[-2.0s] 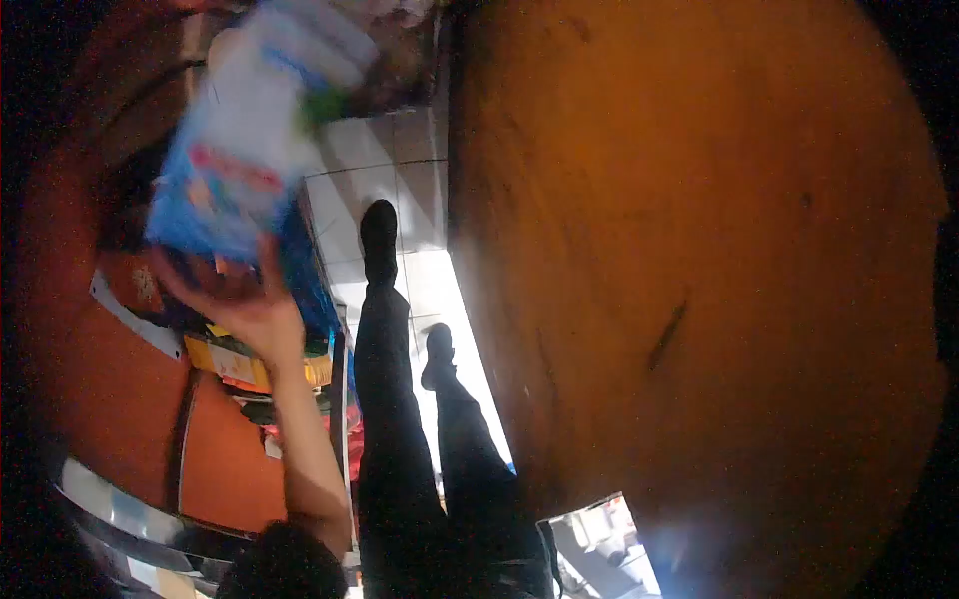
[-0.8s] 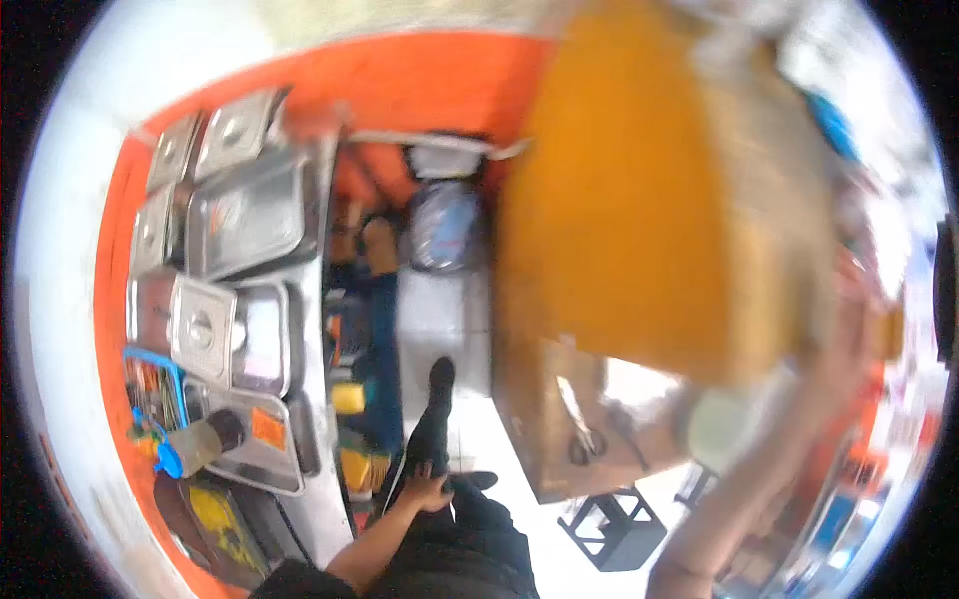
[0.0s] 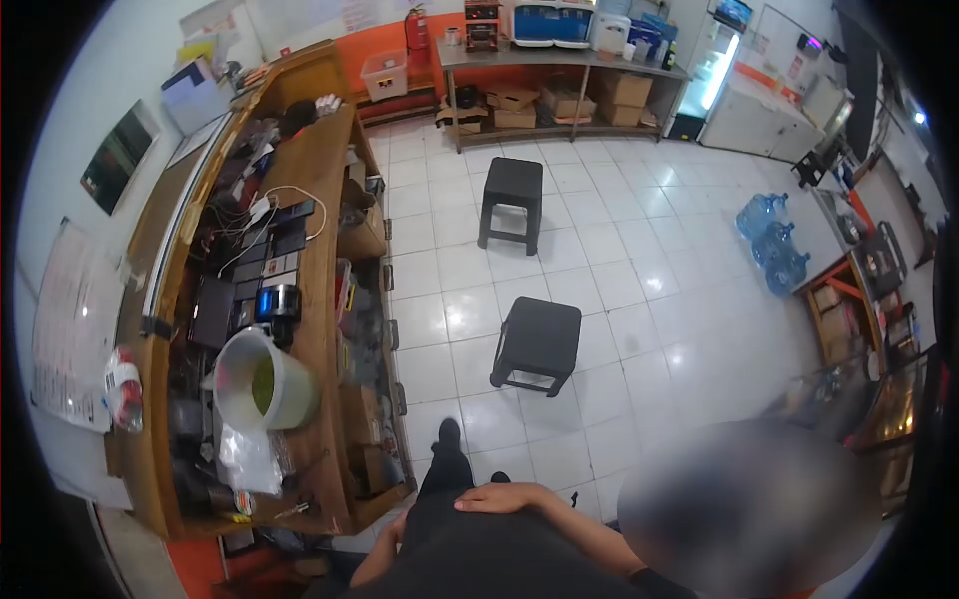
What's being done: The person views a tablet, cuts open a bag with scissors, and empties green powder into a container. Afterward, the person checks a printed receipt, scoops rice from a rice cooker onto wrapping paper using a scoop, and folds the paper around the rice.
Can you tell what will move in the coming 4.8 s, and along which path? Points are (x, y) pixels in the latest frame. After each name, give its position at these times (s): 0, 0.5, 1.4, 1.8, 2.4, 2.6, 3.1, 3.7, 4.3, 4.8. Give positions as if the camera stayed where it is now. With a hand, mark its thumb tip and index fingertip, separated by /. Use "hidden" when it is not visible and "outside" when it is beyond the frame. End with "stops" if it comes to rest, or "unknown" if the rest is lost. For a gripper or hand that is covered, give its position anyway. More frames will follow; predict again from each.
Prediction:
left hand: (426, 507)/(423, 503) (403, 389)/(407, 396) (297, 263)/(283, 273) (286, 256)/(276, 265) (316, 353)/(333, 359) (311, 356)/(328, 361) (309, 352)/(325, 358) (308, 350)/(326, 356) (347, 322)/(362, 328) (387, 205)/(392, 220)
right hand: (460, 506)/(461, 508) (491, 315)/(502, 316) (482, 161)/(486, 164) (421, 165)/(425, 168) (361, 173)/(367, 171) (349, 177)/(353, 180) (350, 182)/(353, 185) (357, 186)/(359, 188) (366, 157)/(369, 161) (468, 124)/(470, 129)

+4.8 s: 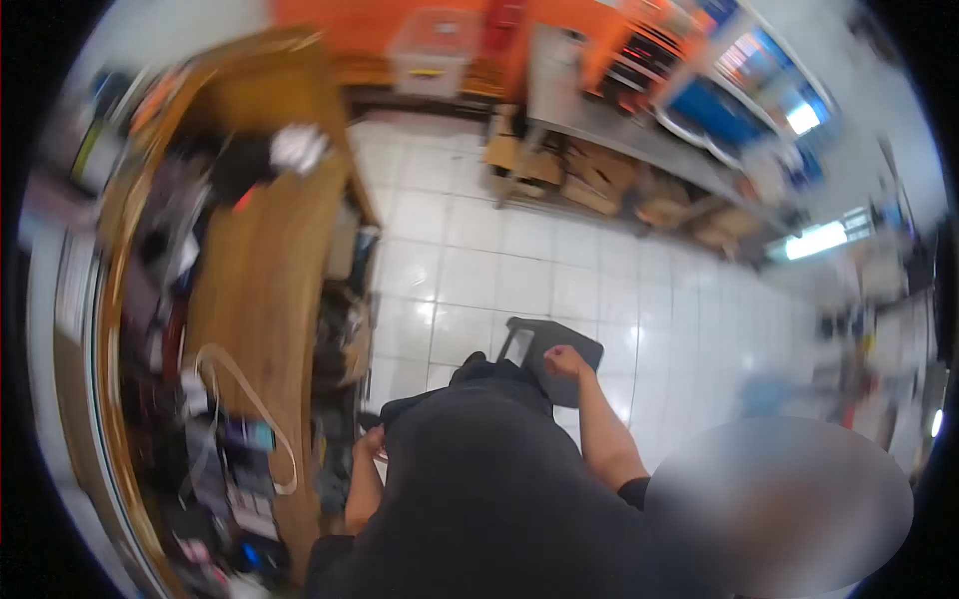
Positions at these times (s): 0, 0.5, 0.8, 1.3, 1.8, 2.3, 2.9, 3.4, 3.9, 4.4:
clear bag of green powder: hidden hidden hidden (681, 176) (669, 171) (676, 217) (757, 258) (627, 404) outside outside
left hand: (382, 422)/(387, 433) (501, 273)/(494, 275) (554, 197)/(541, 199) (649, 194)/(645, 188) (671, 173)/(666, 172) (666, 218)/(660, 207) (716, 248)/(735, 253) (627, 399)/(619, 414) (466, 576)/(457, 583) outside
right hand: (546, 353)/(545, 357) (620, 345)/(615, 347) (636, 300)/(632, 301) (657, 268)/(654, 268) (658, 293)/(655, 292) (682, 264)/(677, 268) (731, 260)/(731, 263) (591, 420)/(591, 423) (448, 587)/(453, 589) outside

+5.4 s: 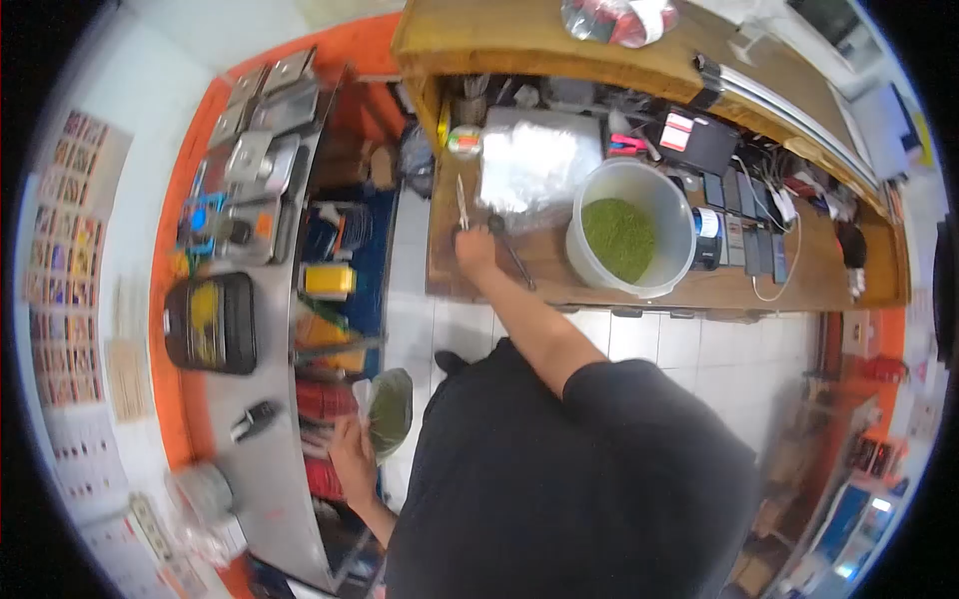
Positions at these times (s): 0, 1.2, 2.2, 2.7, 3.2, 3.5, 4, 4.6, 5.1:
clear bag of green powder: (385, 412) (473, 246) (468, 239) (469, 235) (429, 216) (432, 246) (389, 187) (293, 139) (267, 136)
black-handled scissors: (463, 217) (527, 284) (511, 257) (509, 293) hidden hidden hidden (500, 262) (500, 262)
left hand: (368, 427)/(364, 424) (484, 231)/(488, 226) (465, 179)/(467, 174) (452, 169)/(455, 171) (394, 120)/(400, 116) (386, 153)/(388, 150) (368, 161)/(369, 159) (273, 126)/(274, 128) (249, 117)/(253, 121)
right hand: (466, 245)/(469, 242) (526, 318)/(553, 288) (504, 279)/(523, 264) (510, 307)/(522, 299) (488, 231)/(489, 225) (438, 243)/(434, 230) (411, 221)/(408, 211) (306, 166)/(307, 158) (287, 133)/(290, 129)

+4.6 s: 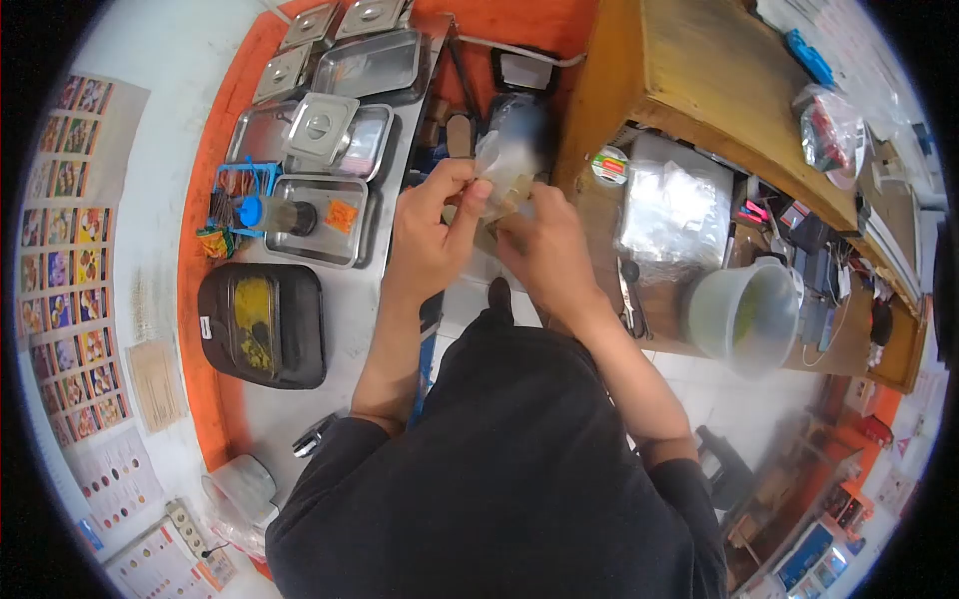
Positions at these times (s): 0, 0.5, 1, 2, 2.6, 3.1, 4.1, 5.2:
clear bag of green powder: (502, 202) (417, 155) (392, 127) (528, 329) (835, 419) (841, 385) (809, 375) (805, 362)
left hand: (487, 187)/(480, 183) (383, 115)/(386, 120) (353, 117)/(356, 121) (463, 295)/(460, 283) unknown
right hand: (508, 239)/(508, 225) (453, 156)/(454, 148) (487, 83)/(496, 75) (715, 216)/(720, 196) (811, 367)/(790, 343) (832, 394)/(843, 371) (808, 389)/(827, 367) (844, 379)/(839, 372)

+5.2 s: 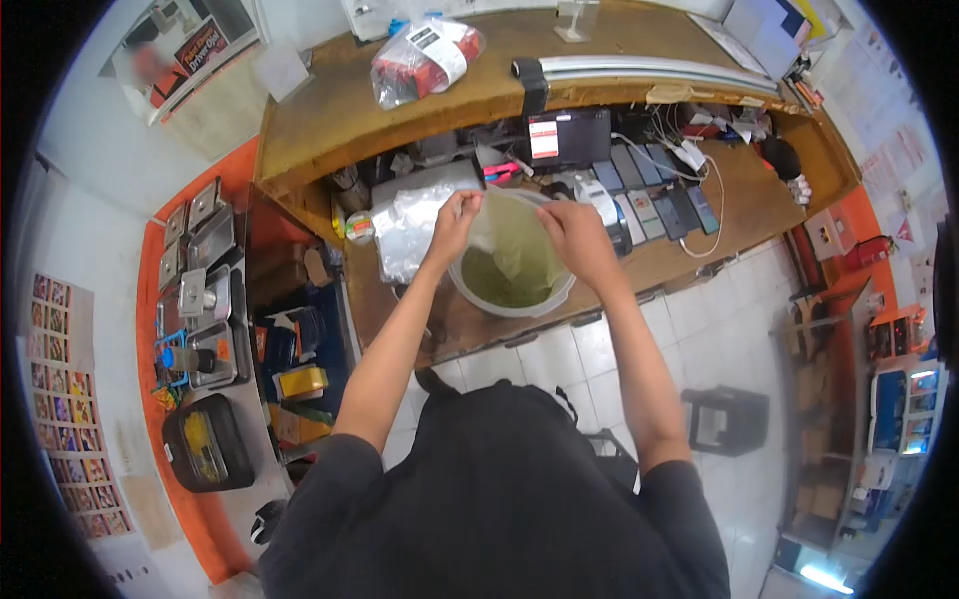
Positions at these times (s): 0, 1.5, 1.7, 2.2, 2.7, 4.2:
clear bag of green powder: (514, 240) (453, 212) (381, 222) (282, 353) (292, 314) (332, 225)
translucent plastic container of green powder: (511, 258) (511, 258) (511, 258) (511, 258) (493, 251) (505, 259)
left hand: (478, 198)/(483, 196) (432, 208)/(421, 178) (352, 227)/(349, 210) (269, 350)/(269, 341) (273, 309)/(276, 302) (356, 386)/(357, 392)
right hand: (548, 207)/(548, 209) (469, 287)/(469, 279) (433, 313)/(434, 310) (422, 310)/(426, 305) (450, 281)/(454, 273) (502, 294)/(510, 301)

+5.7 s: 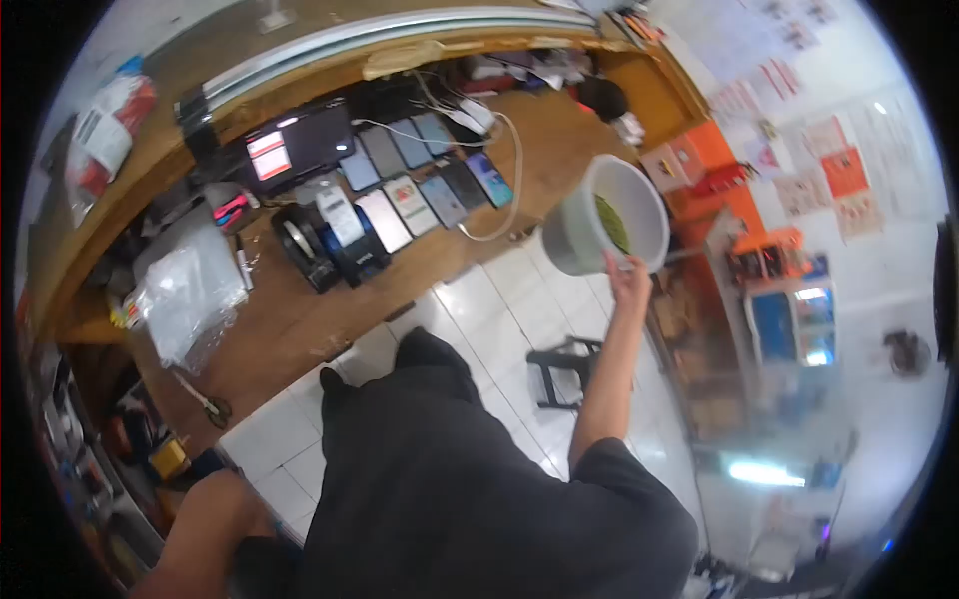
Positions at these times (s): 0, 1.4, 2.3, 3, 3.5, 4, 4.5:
translucent plastic container of green powder: (607, 219) (583, 145) stops
long printed receipt: (340, 214) (342, 239) (330, 330) (305, 156) (294, 133) (275, 123) hidden
short printed receipt: hidden hidden hidden hidden (344, 201) (329, 242) (226, 501)
right hand: (627, 256)/(624, 254) (345, 272)/(345, 257) (323, 319)/(323, 306) (386, 72)/(365, 67) (306, 53)/(296, 50) (300, 63)/(283, 55) (162, 283)/(153, 273)

